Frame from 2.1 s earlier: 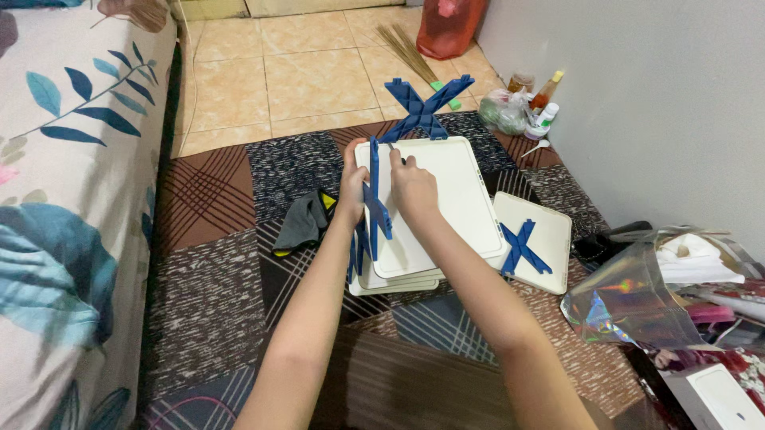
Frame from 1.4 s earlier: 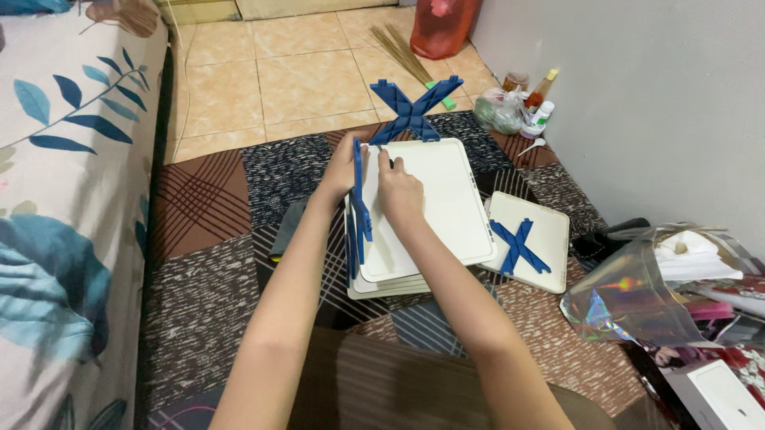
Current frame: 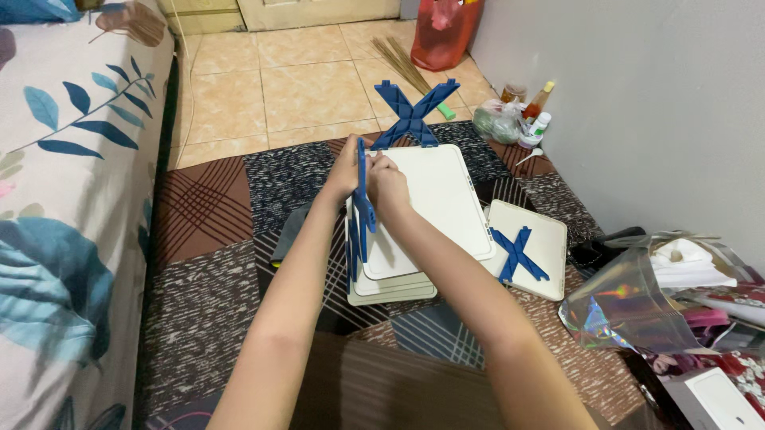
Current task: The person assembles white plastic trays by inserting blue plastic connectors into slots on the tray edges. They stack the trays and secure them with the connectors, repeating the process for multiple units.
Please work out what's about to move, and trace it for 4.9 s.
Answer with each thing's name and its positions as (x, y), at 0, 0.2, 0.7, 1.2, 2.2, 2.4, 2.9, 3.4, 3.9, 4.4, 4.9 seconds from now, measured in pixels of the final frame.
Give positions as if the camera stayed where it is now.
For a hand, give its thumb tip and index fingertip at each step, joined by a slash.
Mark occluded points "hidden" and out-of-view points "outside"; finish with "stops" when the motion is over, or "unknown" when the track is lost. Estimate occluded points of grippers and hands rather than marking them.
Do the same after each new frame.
white stacked tray rack: (421, 222) (418, 221) (419, 221) (420, 220) (407, 218) (402, 210) stops
blue X-shaped connector: (411, 117) (411, 117) (411, 117) (411, 117) (398, 112) (350, 61) (401, 32) (557, 180) (527, 251) stops
small black-handled metal tool: (378, 159) (385, 156) (388, 155) (383, 153) (390, 154) (410, 150) (547, 89) (625, 217) (570, 274) (560, 264) (497, 197)
left hand: (372, 158)/(369, 147) (365, 158)/(366, 146) (368, 155)/(369, 148) (373, 157)/(369, 143) (373, 146)/(371, 143) (323, 107)/(323, 107) (381, 48)/(383, 32) (527, 206)/(518, 206) (510, 260)/(502, 259) (535, 249)/(529, 235) (493, 180)/(497, 151)
right hand: (374, 161)/(380, 161) (386, 171)/(382, 159) (386, 170)/(388, 161) (385, 166)/(386, 149) (395, 170)/(391, 156) (411, 161)/(419, 156) (553, 73)/(524, 69) (604, 216)/(603, 209) (555, 281)/(559, 273) (552, 268)/(562, 263) (491, 197)/(493, 206)

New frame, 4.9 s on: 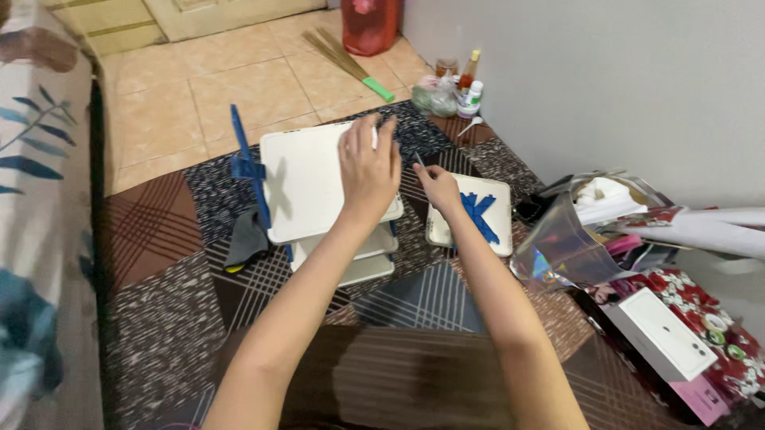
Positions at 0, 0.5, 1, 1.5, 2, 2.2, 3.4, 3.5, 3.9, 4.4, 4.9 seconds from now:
white stacked tray rack: (329, 197) (337, 197) (358, 199) (358, 204) (362, 202) (361, 202) (357, 201) (358, 200) (358, 200) stops
small black-handled metal tool: (423, 167) (391, 173) (379, 216) (351, 141) (329, 151) (328, 150) (324, 138) (324, 141) (327, 143) (292, 163) (290, 155)
left hand: (392, 148)/(387, 120) (249, 183)/(224, 179) (286, 125)/(282, 121) (284, 133)/(276, 149) (280, 147)/(279, 165) (279, 148)/(282, 163) (278, 145)/(281, 163) (280, 145)/(281, 163) (279, 142)/(282, 161) (283, 160)/(285, 165) (296, 176)/(275, 161)
right hand: (416, 167)/(423, 176) (375, 177)/(391, 175) (365, 227)/(386, 213) (356, 151)/(359, 139) (337, 160)/(331, 147) (334, 160)/(330, 149) (331, 147)/(329, 141) (328, 148)/(330, 144) (326, 146)/(327, 141) (298, 170)/(295, 162) (294, 161)/(293, 156)

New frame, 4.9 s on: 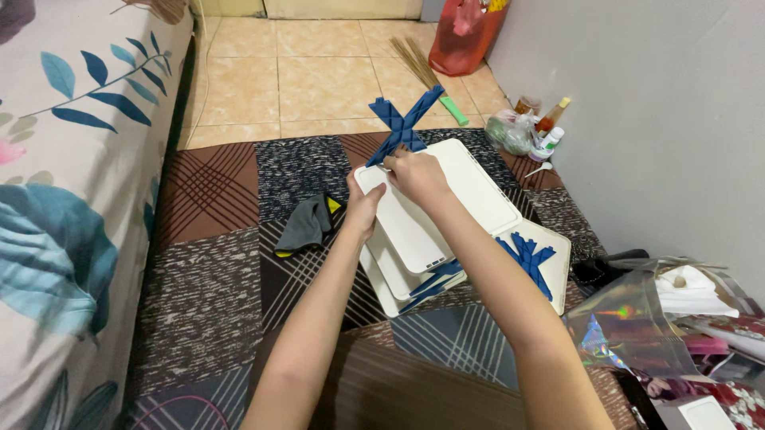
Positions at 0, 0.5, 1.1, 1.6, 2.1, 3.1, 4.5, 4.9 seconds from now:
small black-handled metal tool: (390, 166) (397, 177) (439, 162) (432, 165) (428, 162) (430, 154) stops
left hand: (384, 187)/(365, 167) (383, 186)/(364, 167) (415, 134)/(396, 144) (402, 138)/(397, 154) (403, 136)/(389, 156) (402, 140)/(391, 155) (403, 155)/(383, 162) (401, 156)/(384, 162)
right hand: (392, 174)/(392, 168) (392, 180)/(394, 174) (442, 168)/(442, 160) (436, 176)/(434, 168) (430, 170)/(429, 164) (434, 165)/(429, 162) (434, 168)/(429, 158) (432, 160)/(430, 158)

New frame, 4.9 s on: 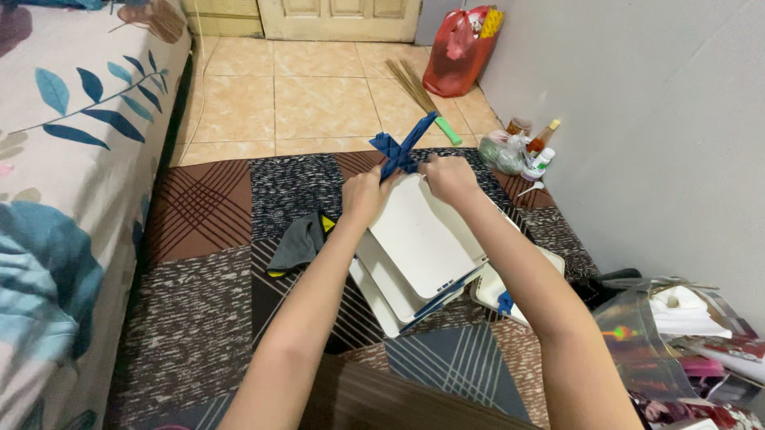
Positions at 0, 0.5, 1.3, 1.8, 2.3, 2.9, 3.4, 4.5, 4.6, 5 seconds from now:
blue X-shaped connector: (398, 153) (396, 147) (391, 147) (393, 147) (389, 147) (388, 146) (387, 145) stops
small black-handled metal tool: (422, 171) (422, 172) (420, 166) (420, 171) (417, 169) (417, 168) (421, 170) hidden hidden (401, 163)
left hand: (397, 173)/(380, 178) (397, 169)/(377, 170) (392, 168)/(378, 168) (391, 169)/(374, 172) (388, 168)/(372, 171) stops
right hand: (427, 177)/(425, 175) (430, 188)/(425, 176) (420, 178)/(421, 172) (419, 177)/(419, 172) (419, 183)/(419, 171) (419, 181)/(421, 171) (416, 171)/(418, 169) (419, 159)/(413, 157) (415, 156)/(410, 154) (407, 175)/(407, 167)

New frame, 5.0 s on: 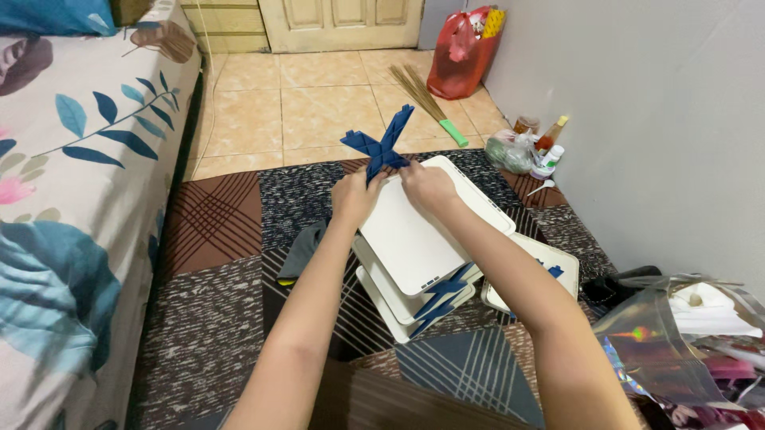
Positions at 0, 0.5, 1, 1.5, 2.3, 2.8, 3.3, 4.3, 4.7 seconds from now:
blue X-shaped connector: (381, 150) (381, 147) (381, 153) (386, 170) stops
small black-handled metal tool: (403, 170) (408, 176) (414, 183) (400, 212) (387, 212) (382, 199) (392, 214) (383, 210) (380, 208)
left hand: (384, 174)/(373, 176) (382, 174)/(377, 170) (375, 172)/(360, 176) (378, 222)/(367, 196) stops
right hand: (409, 181)/(409, 174) (398, 177)/(399, 179) (417, 195)/(418, 187) (396, 218)/(396, 209) (391, 223)/(390, 212) (391, 211)/(387, 204) (388, 216)/(387, 212) stops

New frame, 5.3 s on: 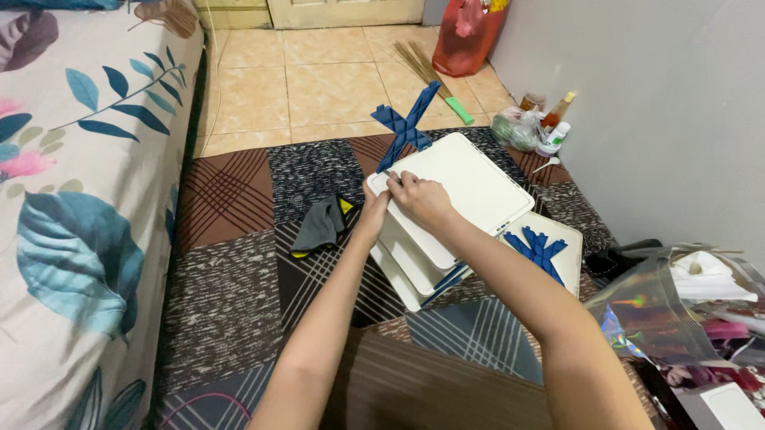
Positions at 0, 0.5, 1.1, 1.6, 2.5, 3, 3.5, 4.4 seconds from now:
blue X-shaped connector: (405, 129) (405, 129) (405, 129) (405, 129) (405, 129) (405, 129) (419, 120) (410, 119)
small black-handled metal tool: (393, 177) (400, 175) (402, 173) (398, 176) hidden hidden (398, 162) (398, 169)
left hand: (386, 189)/(378, 173) (387, 187)/(378, 171) (388, 187)/(378, 171) (381, 174)/(375, 163) (389, 173)/(382, 168) (391, 172)/(383, 171) (384, 165)/(383, 159) (383, 163)/(380, 161)
right hand: (403, 192)/(395, 175) (397, 176)/(397, 174) (396, 174)/(396, 172) (398, 181)/(407, 178) (393, 181)/(395, 181) (375, 167)/(373, 165) (394, 171)/(402, 168) (398, 173)/(402, 173)

